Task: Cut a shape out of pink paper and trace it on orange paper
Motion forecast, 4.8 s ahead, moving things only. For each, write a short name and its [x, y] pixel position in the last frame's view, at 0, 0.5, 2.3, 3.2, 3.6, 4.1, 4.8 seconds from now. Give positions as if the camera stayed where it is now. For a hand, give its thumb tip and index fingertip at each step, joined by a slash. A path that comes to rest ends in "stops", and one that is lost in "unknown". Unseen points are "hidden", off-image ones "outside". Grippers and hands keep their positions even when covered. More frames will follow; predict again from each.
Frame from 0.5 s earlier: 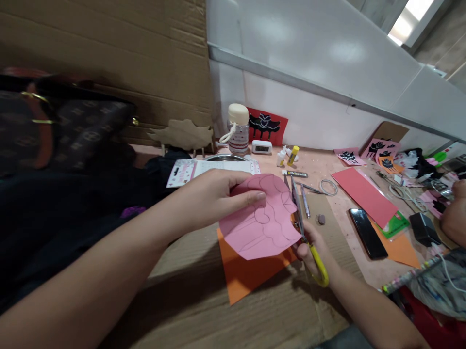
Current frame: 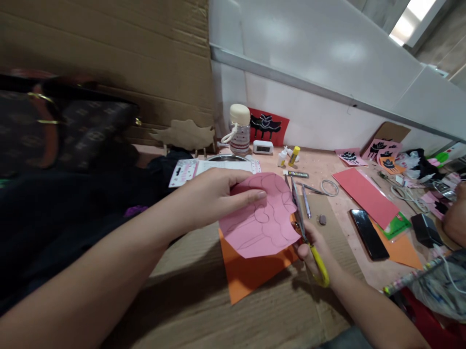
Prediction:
pink paper with drawn outline: [261, 217] [257, 215] [249, 212] [268, 175] [271, 187] [271, 189] [271, 184]
left hand: [265, 196]/[253, 205] [263, 194]/[247, 203] [258, 187]/[243, 194] [258, 164]/[253, 165] [254, 171]/[256, 173] [252, 174]/[257, 174] [257, 172]/[258, 171]
right hand: [297, 250]/[285, 236] [292, 251]/[288, 238] [285, 250]/[286, 238] [301, 246]/[290, 232] [297, 244]/[288, 230] [296, 250]/[286, 229] [305, 253]/[287, 232]

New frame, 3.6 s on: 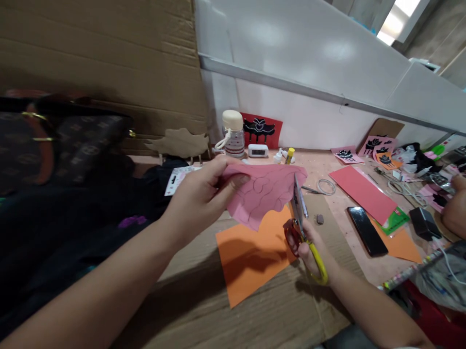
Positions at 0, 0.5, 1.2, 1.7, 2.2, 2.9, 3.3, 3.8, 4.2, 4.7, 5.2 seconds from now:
pink paper with drawn outline: [262, 190] [262, 192] [262, 187] [261, 188] [260, 188] [258, 187] [254, 188] [253, 189] [252, 190] stops
scissors with red and yellow handles: [302, 232] [301, 232] [300, 232] [300, 233] [299, 233] [297, 233] [295, 234] stops
left hand: [244, 176]/[246, 177] [242, 179]/[248, 178] [248, 176]/[249, 175] [247, 176]/[251, 174] [246, 176]/[250, 175] [243, 176]/[243, 177] [240, 176]/[239, 180] [240, 177]/[238, 182] [241, 176]/[241, 181] stops
right hand: [292, 245]/[284, 231] [292, 250]/[282, 230] [299, 252]/[283, 233] [297, 253]/[282, 232] [297, 250]/[282, 234] [293, 252]/[280, 235] [293, 257]/[280, 235] [292, 257]/[279, 236] [290, 258]/[279, 238] [289, 259]/[278, 238] [287, 260]/[278, 238]

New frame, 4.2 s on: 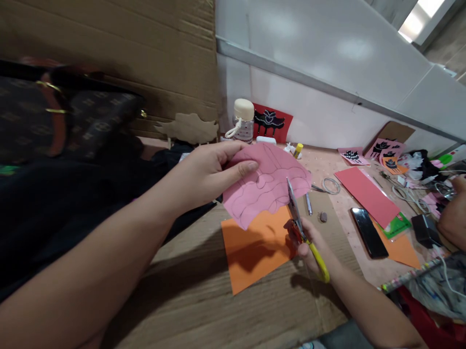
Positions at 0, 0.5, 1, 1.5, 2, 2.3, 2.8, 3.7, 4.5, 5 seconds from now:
pink paper with drawn outline: [265, 180] [263, 181] [262, 181] [262, 182] [264, 182] [265, 181] [268, 186] [272, 196] [272, 198] [274, 203]
right hand: [297, 252]/[284, 231] [296, 253]/[283, 232] [293, 253]/[283, 232] [297, 254]/[283, 234] [298, 254]/[283, 234] [300, 253]/[285, 234] [305, 257]/[286, 234] [307, 248]/[289, 230] stops

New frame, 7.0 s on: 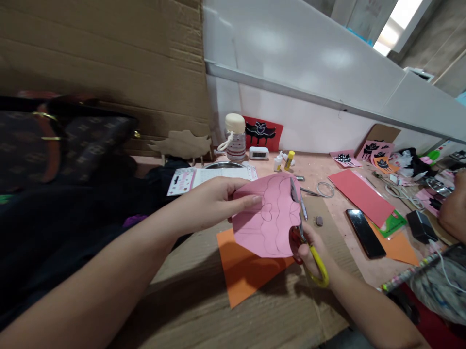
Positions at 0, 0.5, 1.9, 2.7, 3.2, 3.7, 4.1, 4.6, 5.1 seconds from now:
pink paper with drawn outline: [267, 214] [268, 214] [267, 214] [267, 220] [269, 224] stops

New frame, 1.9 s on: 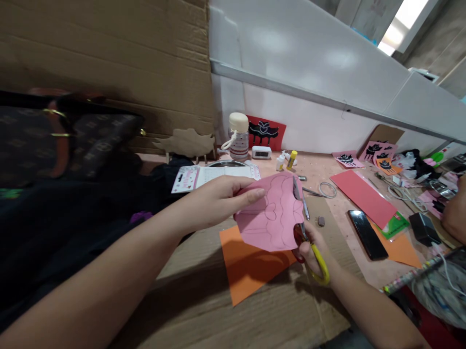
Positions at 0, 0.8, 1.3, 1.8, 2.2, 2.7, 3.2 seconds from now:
pink paper with drawn outline: [271, 212] [271, 218] [272, 223] stops
left hand: [269, 193]/[248, 206] [269, 196]/[248, 208] [267, 200]/[255, 214] [269, 201]/[249, 213] [272, 195]/[254, 212] [272, 198]/[250, 212] [271, 199]/[249, 213]

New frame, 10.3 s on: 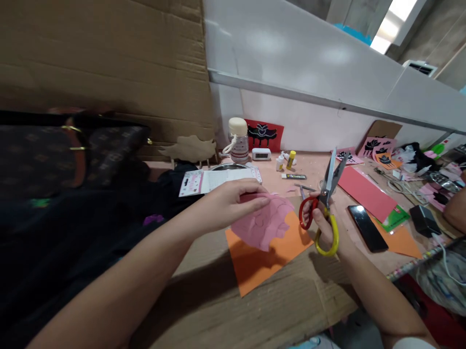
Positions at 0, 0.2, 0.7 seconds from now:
scissors with red and yellow handles: [324, 203] [309, 187] [279, 234]
right hand: [314, 208]/[312, 199] [288, 206]/[293, 192] [287, 243]/[277, 231]

